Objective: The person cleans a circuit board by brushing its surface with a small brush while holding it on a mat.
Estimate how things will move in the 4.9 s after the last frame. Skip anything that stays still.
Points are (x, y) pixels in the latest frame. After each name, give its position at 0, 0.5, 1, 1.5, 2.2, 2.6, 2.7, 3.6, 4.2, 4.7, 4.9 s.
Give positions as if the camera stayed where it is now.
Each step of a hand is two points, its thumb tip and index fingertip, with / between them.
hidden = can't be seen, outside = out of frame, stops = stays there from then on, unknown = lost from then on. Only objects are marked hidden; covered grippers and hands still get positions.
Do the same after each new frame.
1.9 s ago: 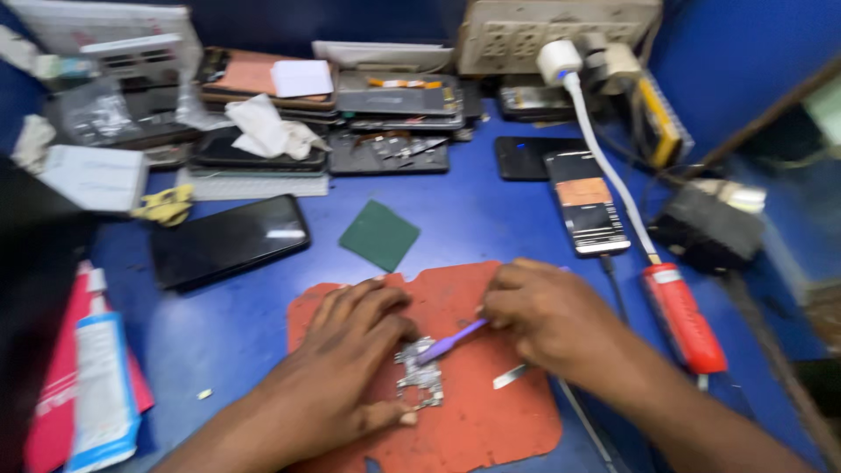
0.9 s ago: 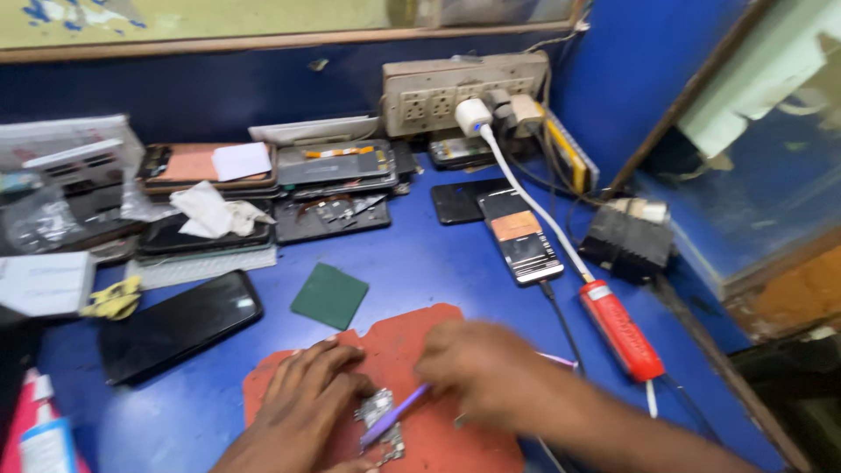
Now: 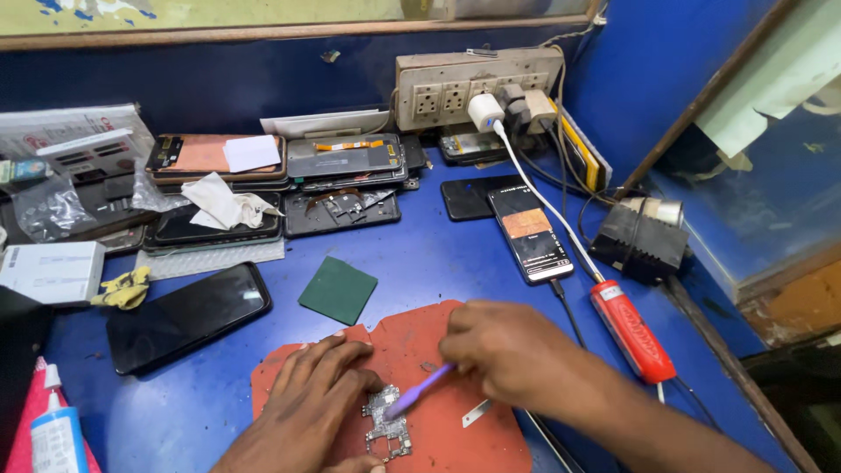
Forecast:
purple brush: (420, 389) (416, 398) (415, 372) (414, 373) (416, 377) (400, 401) (421, 382) (417, 376) (389, 420) (392, 415) (403, 395)
right hand: (473, 392)/(443, 378) (470, 400)/(450, 389) (464, 392)/(435, 369) (469, 373)/(452, 361) (463, 380)/(435, 364) (464, 392)/(441, 372) (467, 393)/(438, 371) (475, 367)/(455, 356) (463, 403)/(440, 386) (461, 389)/(445, 379) (464, 374)/(447, 369)

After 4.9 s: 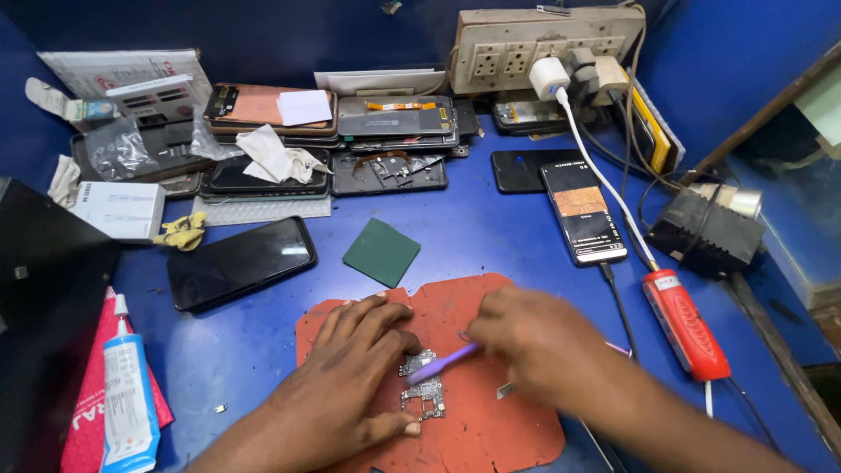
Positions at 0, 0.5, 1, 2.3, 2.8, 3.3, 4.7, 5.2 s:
purple brush: (444, 363) (458, 348) (460, 356) (430, 379) (423, 382) (441, 359) (432, 369) (451, 350)
left hand: (415, 432)/(417, 344) (414, 427)/(418, 340) (416, 430)/(407, 347) (416, 404)/(411, 339) (420, 404)/(411, 338) (416, 419)/(410, 340) (416, 428)/(412, 346) (418, 433)/(409, 347)
right hand: (508, 349)/(491, 343) (514, 338)/(503, 331) (511, 354)/(493, 347) (497, 373)/(476, 365) (499, 366)/(483, 357) (504, 347)/(486, 340) (500, 358)/(475, 347) (508, 347)/(497, 340)

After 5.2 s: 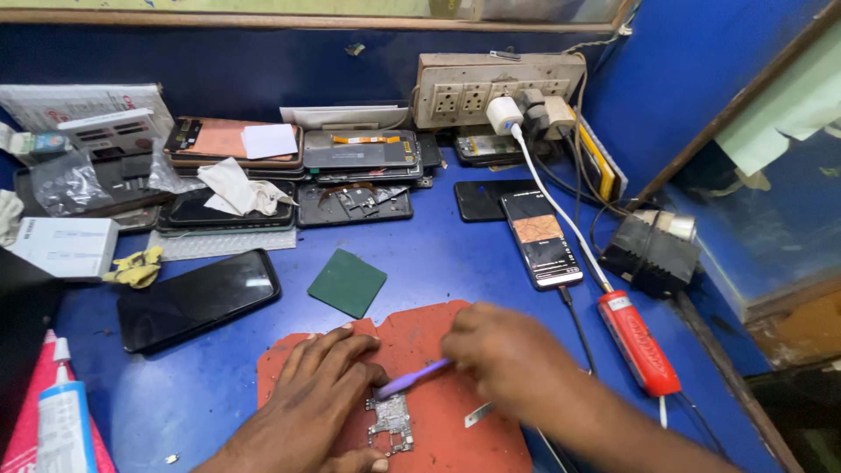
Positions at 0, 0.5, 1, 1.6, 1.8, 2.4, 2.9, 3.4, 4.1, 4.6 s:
purple brush: (417, 376) (419, 378) (408, 389) (417, 375) (399, 397) (413, 385) (389, 409) (382, 415) (417, 385) (421, 383)
right hand: (472, 369)/(460, 363) (476, 372)/(443, 362) (468, 393)/(452, 385) (474, 375)/(450, 369) (461, 397)/(443, 391) (470, 396)/(448, 378) (460, 409)/(436, 395) (461, 407)/(440, 390) (473, 368)/(456, 368) (474, 369)/(448, 366)

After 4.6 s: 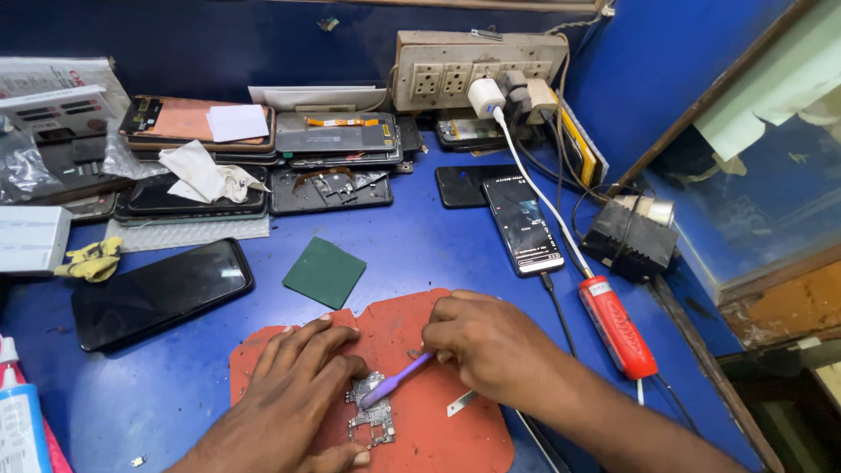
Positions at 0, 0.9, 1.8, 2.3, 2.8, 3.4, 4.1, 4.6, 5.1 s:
purple brush: (398, 378) (383, 397) (377, 386) (371, 387) (361, 390) (373, 386) (372, 374) (382, 374) (392, 370)
left hand: (366, 458)/(358, 368) (367, 454)/(354, 370) (359, 462)/(360, 367) (353, 465)/(355, 371) (354, 458)/(355, 370) (362, 463)/(350, 374) (348, 425)/(343, 366) (327, 396)/(349, 365) (358, 453)/(353, 372)
right hand: (452, 362)/(425, 360) (440, 372)/(420, 362) (448, 375)/(424, 370) (445, 382)/(422, 375) (438, 386)/(416, 376) (447, 387)/(420, 381) (440, 374)/(416, 359) (439, 365)/(424, 363) (443, 369)/(428, 366)

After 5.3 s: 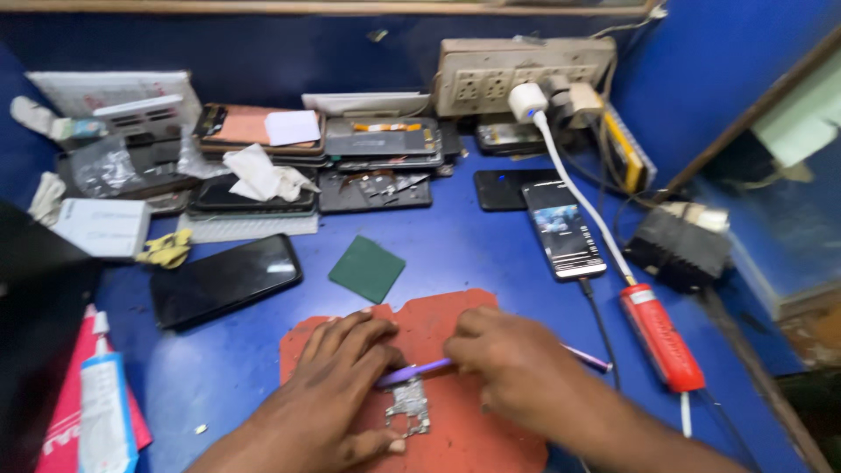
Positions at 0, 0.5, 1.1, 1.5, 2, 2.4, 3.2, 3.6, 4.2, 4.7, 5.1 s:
purple brush: (418, 371) (416, 372) (446, 364) (408, 402) (435, 377) (421, 393) (411, 404) (445, 370) (446, 366) (434, 375) (429, 367)
right hand: (485, 378)/(465, 365) (484, 364)/(466, 358) (498, 356)/(465, 350) (481, 388)/(467, 371) (493, 363)/(479, 359) (490, 383)/(460, 371) (483, 389)/(460, 377) (496, 370)/(463, 360) (498, 358)/(479, 354) (483, 389)/(469, 372) (483, 370)/(469, 359)

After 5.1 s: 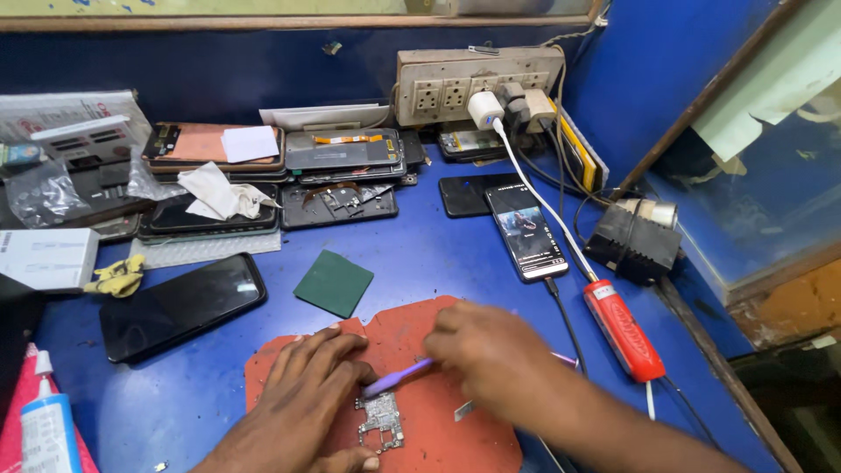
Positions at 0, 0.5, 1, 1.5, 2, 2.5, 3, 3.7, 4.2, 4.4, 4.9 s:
purple brush: (399, 376) (396, 375) (407, 369) (414, 366) (416, 342) (426, 357) (418, 335) (422, 338) (419, 386) (407, 403) (413, 412)
small circuit board: (380, 417) (380, 412) (380, 414) (383, 413) (378, 411) (378, 427) (377, 436) (383, 450) (386, 423) stops
left hand: (377, 461)/(367, 373) (369, 462)/(367, 372) (370, 466)/(370, 373) (373, 464)/(369, 377) (374, 463)/(370, 372) (382, 462)/(370, 387) outside/(368, 390) outside/(376, 405) (381, 468)/(377, 383) stops
right hand: (453, 373)/(438, 364) (449, 365)/(430, 358) (456, 360)/(442, 358) (463, 365)/(445, 357) (462, 325)/(450, 317) (456, 328)/(449, 320) (453, 315)/(454, 303) (452, 314)/(455, 300) (436, 366)/(437, 354) (441, 360)/(444, 359) (456, 357)/(449, 362)

